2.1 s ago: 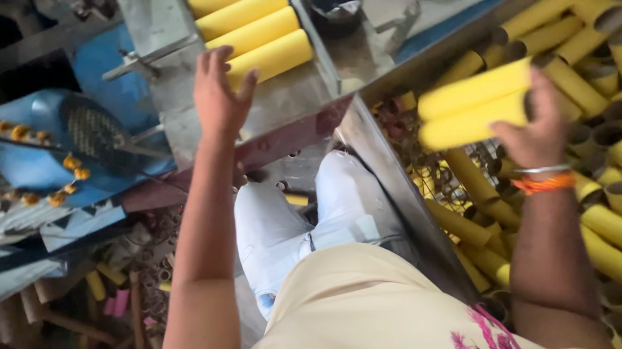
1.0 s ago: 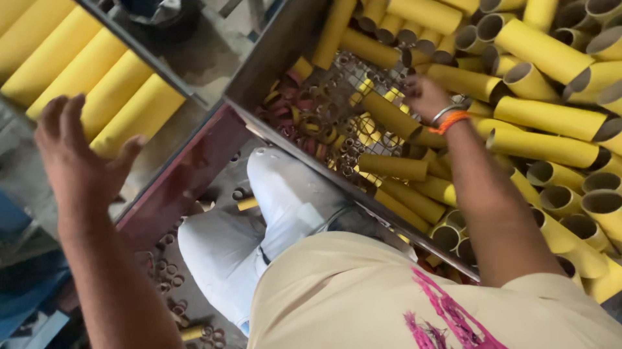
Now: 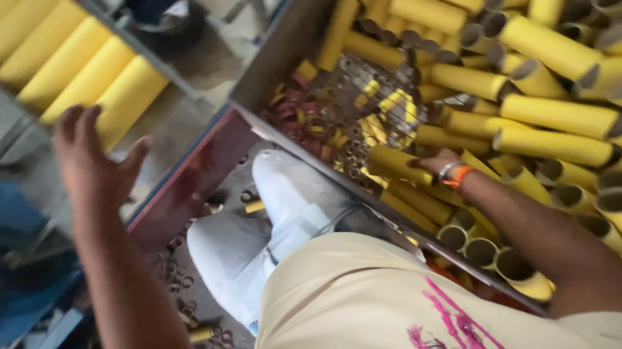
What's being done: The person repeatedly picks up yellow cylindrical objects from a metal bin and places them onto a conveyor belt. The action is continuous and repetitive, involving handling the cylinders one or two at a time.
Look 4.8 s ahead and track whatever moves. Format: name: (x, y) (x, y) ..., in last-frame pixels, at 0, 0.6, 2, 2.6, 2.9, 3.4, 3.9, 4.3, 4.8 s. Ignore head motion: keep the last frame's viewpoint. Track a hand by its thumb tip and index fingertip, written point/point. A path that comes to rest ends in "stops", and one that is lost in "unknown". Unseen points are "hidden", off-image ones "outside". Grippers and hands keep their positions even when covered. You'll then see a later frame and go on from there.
pair of yellow cardboard tubes: (107, 89) (121, 91) (62, 59) (62, 59) (62, 59) (62, 59) (62, 59) hidden hidden
pair of yellow cardboard tubes: (398, 167) (303, 38) (165, 113) (111, 111) (106, 108) (106, 114) (104, 89) (60, 67) (60, 67)
pair of yellow cardboard tubes: hidden hidden hidden (404, 41) (415, 51) (415, 50) (302, 4) (146, 100) (126, 112)
left hand: (145, 146)/(99, 119) (154, 134)/(100, 108) (174, 165)/(117, 133) (111, 147)/(53, 123) (114, 156)/(64, 133) (102, 155)/(58, 137) (86, 125)/(17, 111) (169, 146)/(90, 92) (139, 140)/(59, 107)
right hand: (410, 163)/(423, 164) (340, 72)/outside (256, 78)/(238, 46) (393, 82)/(411, 60) (404, 62)/(434, 52) (443, 50)/(450, 52) outside (141, 69)/(126, 62) (361, 92)/(368, 76)

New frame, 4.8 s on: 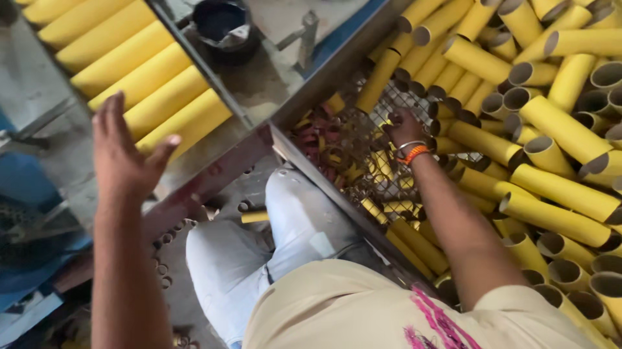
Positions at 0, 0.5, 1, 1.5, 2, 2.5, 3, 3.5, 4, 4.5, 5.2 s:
pair of yellow cardboard tubes: (172, 111) (169, 119) (150, 95) (153, 92) (136, 95) (122, 61) stops
pair of yellow cardboard tubes: hidden hidden (410, 99) (299, 43) (240, 91) (215, 111) (171, 118) (161, 120) (157, 107) (157, 98) (129, 50)
pair of yellow cardboard tubes: hidden hidden hidden hidden hidden hidden hidden hidden (393, 128) (402, 122) (208, 103)
left hand: (181, 140)/(117, 99) (168, 143)/(111, 112) (162, 134)/(96, 106) (148, 121)/(82, 101) (171, 134)/(105, 100) (211, 162)/(174, 104) (180, 149)/(133, 107) (178, 156)/(139, 121) (177, 154)/(136, 123) (180, 146)/(133, 114) (214, 143)/(159, 92)
right hand: (382, 125)/(391, 111) (395, 104)/(407, 72) (417, 107)/(429, 106) (349, 36)/(342, 35) (261, 69)/(266, 79) (297, 57)/(304, 26) (398, 131)/(409, 114) (378, 157)/(381, 136) (403, 108)/(416, 89) (423, 107)/(430, 100) (208, 73)/(204, 59)

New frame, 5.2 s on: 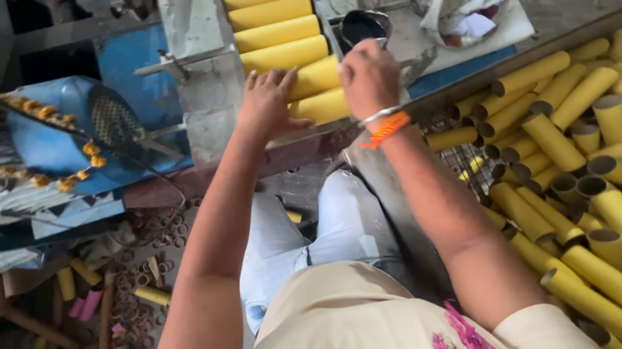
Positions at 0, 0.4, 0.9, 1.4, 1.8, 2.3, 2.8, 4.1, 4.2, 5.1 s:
pair of yellow cardboard tubes: (319, 92) (287, 82) (270, 84) (282, 62) (298, 69) (293, 70) (280, 35) stops
pair of yellow cardboard tubes: hidden hidden (518, 212) (504, 202) (493, 109) (363, 90) (325, 105) (289, 83) (292, 77) (288, 68)
pair of yellow cardboard tubes: hidden hidden hidden hidden hidden hidden hidden (468, 158) (464, 159) (368, 88)
left hand: (311, 125)/(290, 67) (291, 114)/(281, 60) (284, 114)/(276, 73) (294, 109)/(280, 71) (306, 95)/(289, 67) (312, 106)/(282, 53) (307, 141)/(307, 74) (297, 112)/(281, 70) (300, 111)/(282, 70) (296, 96)/(282, 65)
right hand: (341, 67)/(347, 55) (505, 192)/(526, 181) (514, 222)/(550, 215) (530, 211)/(555, 201) (555, 117)/(584, 89) (403, 64)/(408, 38) (343, 95)/(348, 83) (431, 159)/(425, 147) (432, 156)/(430, 150) (417, 62)/(416, 68)

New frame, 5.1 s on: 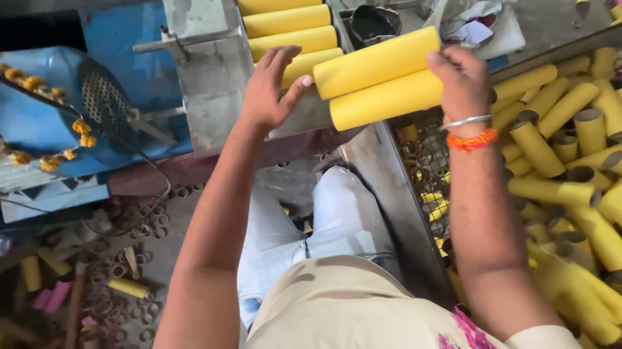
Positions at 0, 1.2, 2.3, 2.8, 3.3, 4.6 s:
pair of yellow cardboard tubes: (299, 53) (294, 13) (294, 13) (294, 13) (294, 13) hidden
pair of yellow cardboard tubes: (381, 80) (302, 72) (311, 58) (312, 58) (303, 30) (303, 30)
pair of yellow cardboard tubes: hidden (480, 183) (517, 117) (403, 80) (342, 86) (300, 72)
left hand: (311, 82)/(297, 49) (303, 106)/(299, 57) (315, 86)/(296, 48) (314, 75)/(299, 45) (335, 131)/(321, 58) (297, 85)/(292, 47)
right hand: (433, 57)/(431, 64) (490, 204)/(520, 200) (577, 122)/(577, 118) (452, 69)/(469, 48) (370, 68)/(372, 51) (410, 220)/(408, 217)

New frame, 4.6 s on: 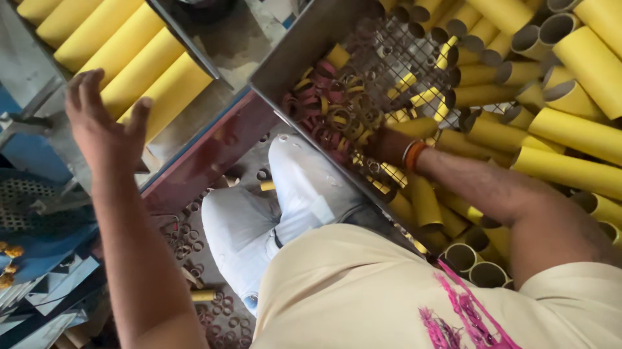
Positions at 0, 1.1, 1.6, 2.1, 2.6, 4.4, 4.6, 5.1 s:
pair of yellow cardboard tubes: (154, 85) (142, 59) (109, 37) (109, 37) (109, 37) hidden hidden hidden
pair of yellow cardboard tubes: (408, 133) outside (202, 59) (172, 73) (148, 74) (136, 56) (124, 48) (102, 23)
pair of yellow cardboard tubes: hidden hidden hidden hidden hidden (399, 123) outside (194, 73)
left hand: (145, 109)/(100, 78) (132, 91)/(93, 69) (193, 123)/(100, 62) (181, 124)/(127, 73) (152, 116)/(108, 73) (144, 97)/(88, 70) (137, 94)/(90, 65) (193, 123)/(134, 68)
right hand: (375, 154)/(373, 152) outside (185, 29)/(170, 11) (366, 46)/(368, 33) (377, 132)/(369, 124) (420, 99)/(405, 92) outside (214, 35)/(192, 35)

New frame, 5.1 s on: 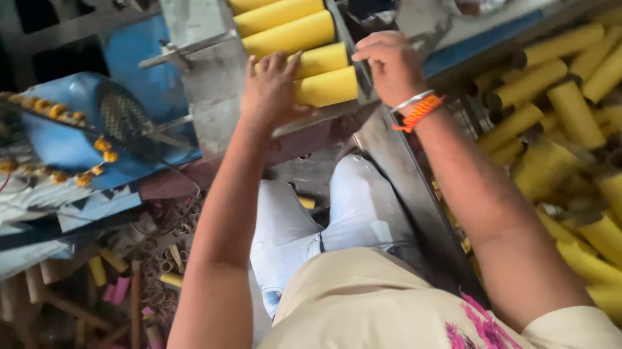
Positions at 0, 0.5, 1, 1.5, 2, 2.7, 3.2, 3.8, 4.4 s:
pair of yellow cardboard tubes: (323, 76) (300, 68) (288, 63) (294, 51) (298, 46) (294, 13) stops
pair of yellow cardboard tubes: hidden hidden (465, 147) (442, 168) (436, 185) (336, 60) (330, 68) (298, 57) (298, 45)
left hand: (312, 113)/(296, 52) (302, 98)/(290, 45) (295, 92)/(280, 49) (297, 89)/(283, 50) (304, 82)/(288, 44) (294, 90)/(271, 31) (320, 107)/(304, 42) (291, 91)/(282, 44) (292, 90)/(285, 52)
right hand: (380, 56)/(365, 49) (471, 176)/(473, 164) (495, 135)/(515, 119) (466, 159)/(468, 147) (442, 187)/(436, 178) (376, 17)/(376, 11) (358, 39)/(361, 30) (429, 217)/(424, 194) (478, 190)/(473, 169)

